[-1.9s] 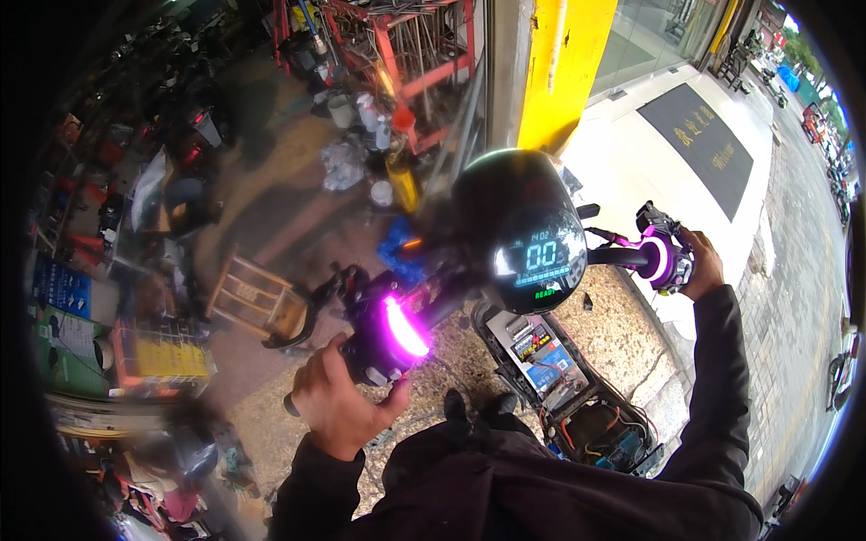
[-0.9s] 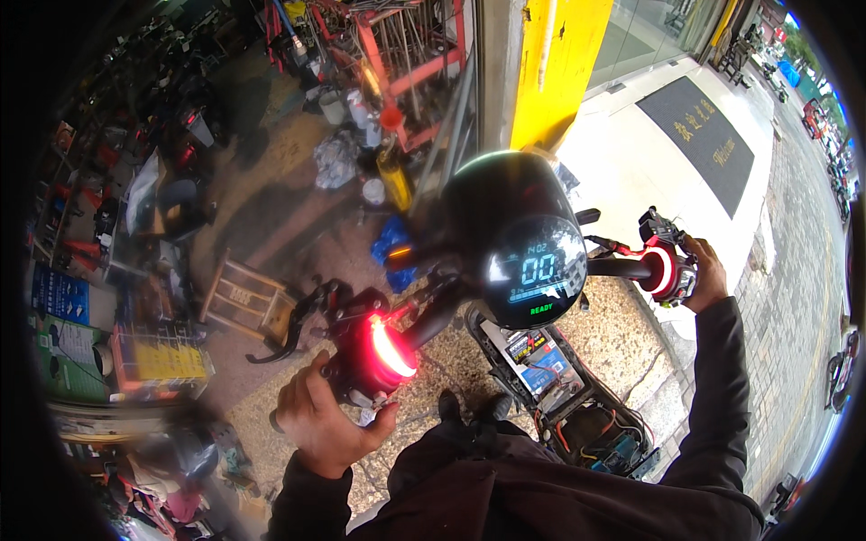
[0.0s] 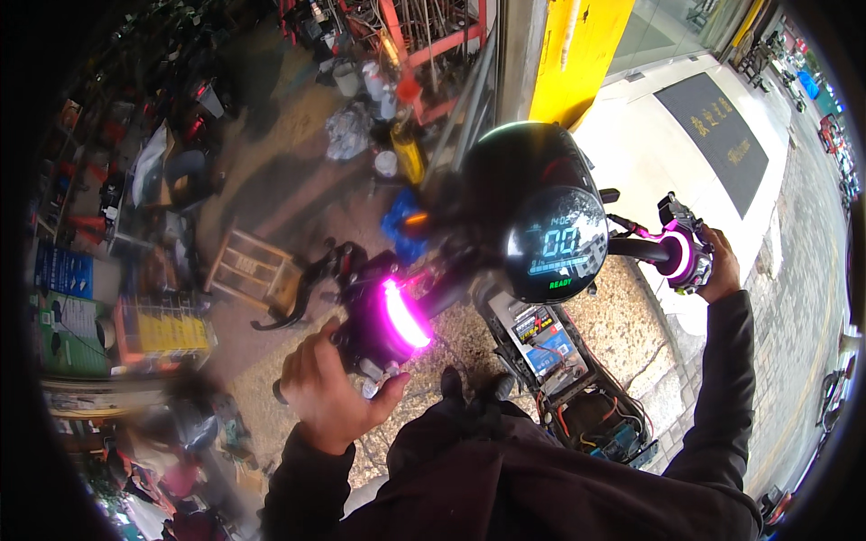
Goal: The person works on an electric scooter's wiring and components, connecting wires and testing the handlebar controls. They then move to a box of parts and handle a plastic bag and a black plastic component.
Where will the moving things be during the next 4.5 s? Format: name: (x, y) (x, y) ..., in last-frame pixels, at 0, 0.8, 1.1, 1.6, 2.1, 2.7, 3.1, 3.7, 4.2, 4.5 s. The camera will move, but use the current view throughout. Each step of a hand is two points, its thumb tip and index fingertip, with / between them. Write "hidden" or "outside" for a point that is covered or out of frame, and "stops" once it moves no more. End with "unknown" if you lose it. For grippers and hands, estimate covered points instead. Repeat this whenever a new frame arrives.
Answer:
black electric scooter: (528, 281) (518, 291) (521, 290) (525, 284) (529, 283) (531, 288) (537, 286) (547, 282) (560, 304) (521, 306)
left hand: (406, 374)/(333, 322) (405, 373)/(331, 323) (404, 371)/(330, 323) (411, 375)/(332, 322) (414, 373)/(333, 321) (380, 370)/(325, 309) (332, 357)/(301, 291) (331, 356)/(296, 292) (341, 348)/(306, 275) (347, 356)/(327, 282)
right hand: (681, 272)/(700, 224) (681, 271)/(700, 222) (678, 273)/(700, 220) (678, 273)/(700, 222) (679, 275)/(699, 223) (679, 273)/(698, 223) (682, 271)/(698, 221) (673, 267)/(685, 213) (677, 268)/(687, 222) (614, 341)/(633, 333)

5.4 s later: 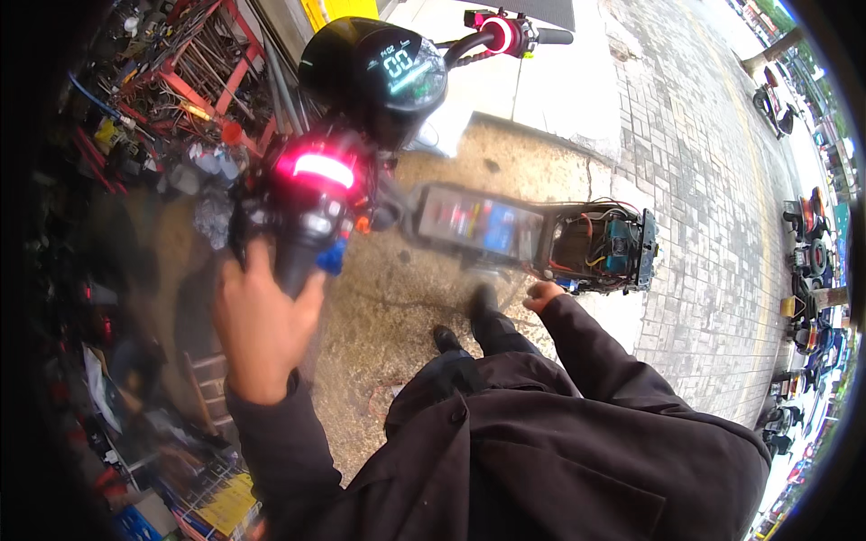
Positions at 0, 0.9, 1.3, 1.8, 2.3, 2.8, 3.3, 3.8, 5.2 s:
black electric scooter: (406, 203) (414, 139) (420, 137) (421, 141) (406, 173) (428, 175) (420, 208) (424, 200) (404, 199)
left hand: (306, 279)/(265, 242) (298, 306)/(261, 268) (300, 313)/(259, 267) (296, 306)/(261, 271) (299, 307)/(263, 274) (296, 291)/(267, 266) (305, 278)/(268, 259) (310, 278)/(272, 260) (292, 338)/(264, 323)
right hand: (522, 302)/(528, 293) (438, 166)/(437, 166) (528, 80)/(526, 83) (542, 64)/(549, 46) (527, 82)/(522, 27) (545, 166)/(557, 131) (553, 320)/(561, 300) (544, 310)/(554, 290) (547, 75)/(540, 38)

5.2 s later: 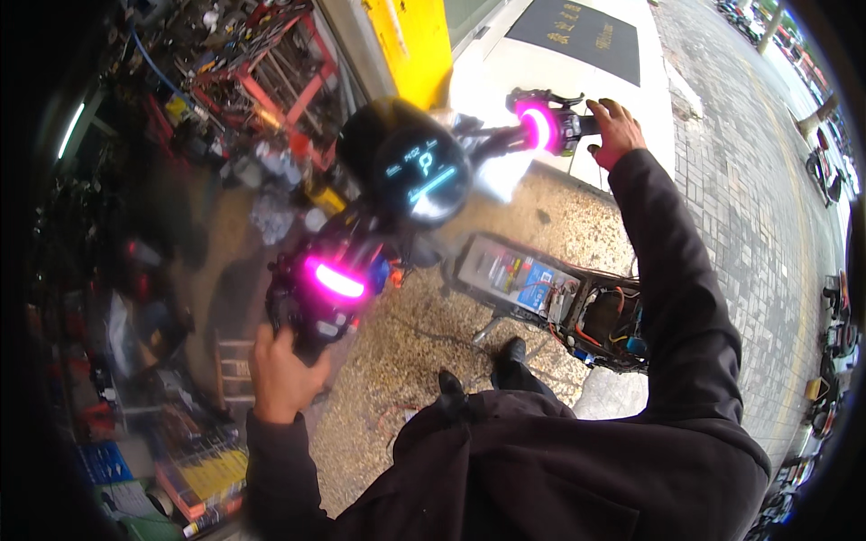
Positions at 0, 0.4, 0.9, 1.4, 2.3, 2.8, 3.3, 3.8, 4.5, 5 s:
black electric scooter: (447, 243) (423, 268) (407, 295) (394, 293) (404, 298) (436, 278) (498, 252) stops
left hand: (317, 350)/(297, 332) (308, 400)/(293, 368) (308, 422)/(293, 402) (315, 420)/(284, 397) (318, 431)/(262, 413) (302, 441)/(260, 429) (309, 449)/(271, 439) (404, 476)/(393, 470) (403, 521)/(409, 523) (418, 534)/(420, 534)
right hand: (594, 144)/(591, 106) (576, 174)/(577, 164) (567, 209)/(572, 199) (559, 200)/(559, 194) (554, 213)/(545, 172) (585, 334)/(592, 329) (556, 373)/(564, 371) (460, 446)/(456, 436) (428, 532)/(428, 523) (426, 467)/(431, 467)

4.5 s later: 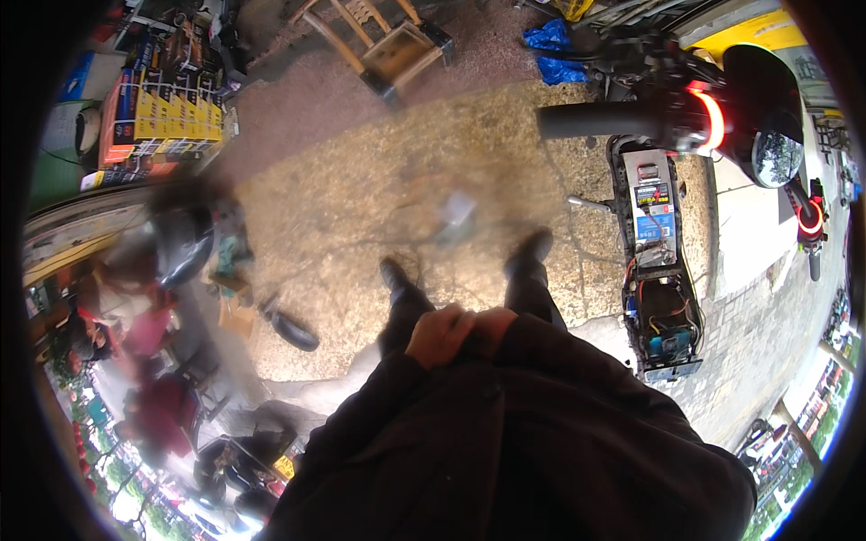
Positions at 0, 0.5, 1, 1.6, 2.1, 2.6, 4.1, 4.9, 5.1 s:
green multimeter with test leads: (451, 230) (451, 230) (451, 230) (436, 249) (284, 285) (142, 240) (236, 147) (304, 23) outside
left hand: (471, 317)/(461, 321) (395, 327)/(395, 328) (402, 325)/(402, 324) (387, 307)/(378, 295) (281, 330)/(295, 289) (135, 317)/(133, 270) (182, 203)/(222, 165) (289, 38)/(303, 33) outside
right hand: (468, 346)/(465, 333) (455, 260)/(459, 264) (462, 238)/(467, 240) (436, 254)/(439, 245) (309, 243)/(309, 225) (264, 363)/(266, 353) (271, 200)/(282, 194) (296, 18)/outside outside

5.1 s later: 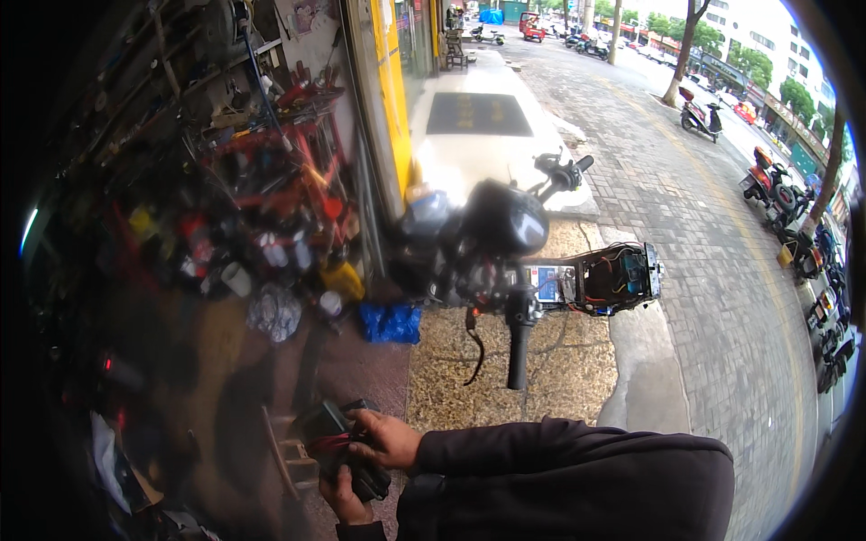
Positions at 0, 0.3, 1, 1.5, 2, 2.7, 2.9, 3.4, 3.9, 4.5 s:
green multimeter with test leads: (341, 446) (288, 400) (271, 281) (293, 231) (353, 218) (246, 160) (243, 158) (241, 125) hidden hidden
left hand: (343, 468)/(335, 453) (301, 421)/(307, 413) (259, 312)/(277, 317) (286, 253)/(300, 258) (313, 242)/(317, 240) (223, 244)/(224, 245) (216, 246)/(217, 248) (207, 274)/(206, 276) (181, 282)/(182, 288) (176, 282)/(177, 291)
right hand: (351, 452)/(344, 418) (299, 423)/(305, 376) (274, 292)/(287, 271) (297, 245)/(319, 217) (350, 221)/(365, 211) (247, 167)/(260, 149) (244, 163)/(256, 148) (248, 134)/(243, 123) (274, 97)/(286, 88) (227, 122)/(235, 111)

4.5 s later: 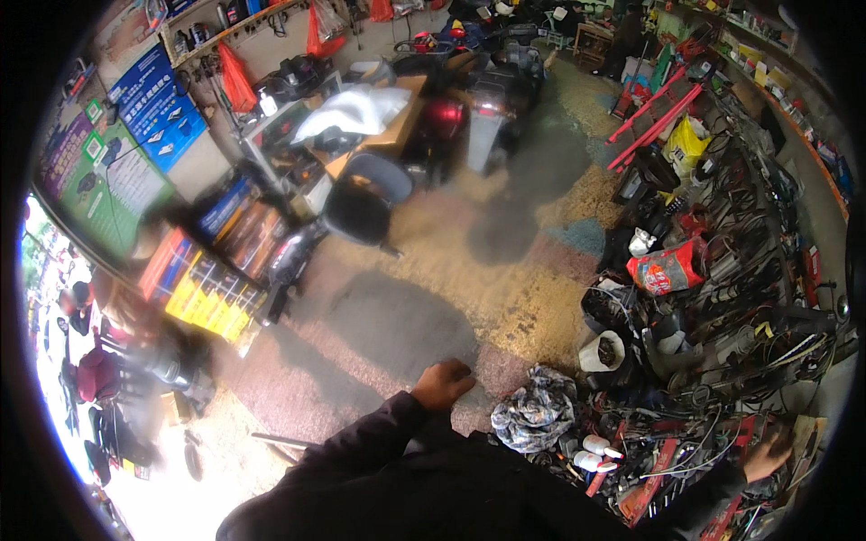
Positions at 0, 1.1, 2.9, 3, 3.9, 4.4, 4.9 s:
large white plastic bag: (355, 112) (355, 112) (349, 107) (348, 107) (339, 129) (347, 143) (355, 115)
left hand: (471, 382)/(465, 372) (398, 205)/(395, 211) (373, 146)/(368, 157) (374, 146)/(369, 158) (354, 151)/(346, 156) (361, 155)/(354, 164) (376, 125)/(355, 146)
right hand: (782, 430)/(794, 438) (521, 154)/(523, 152) (371, 121)/(379, 116) (373, 121)/(380, 115) (367, 126)/(362, 131) (370, 138)/(348, 148) (368, 140)/(358, 149)

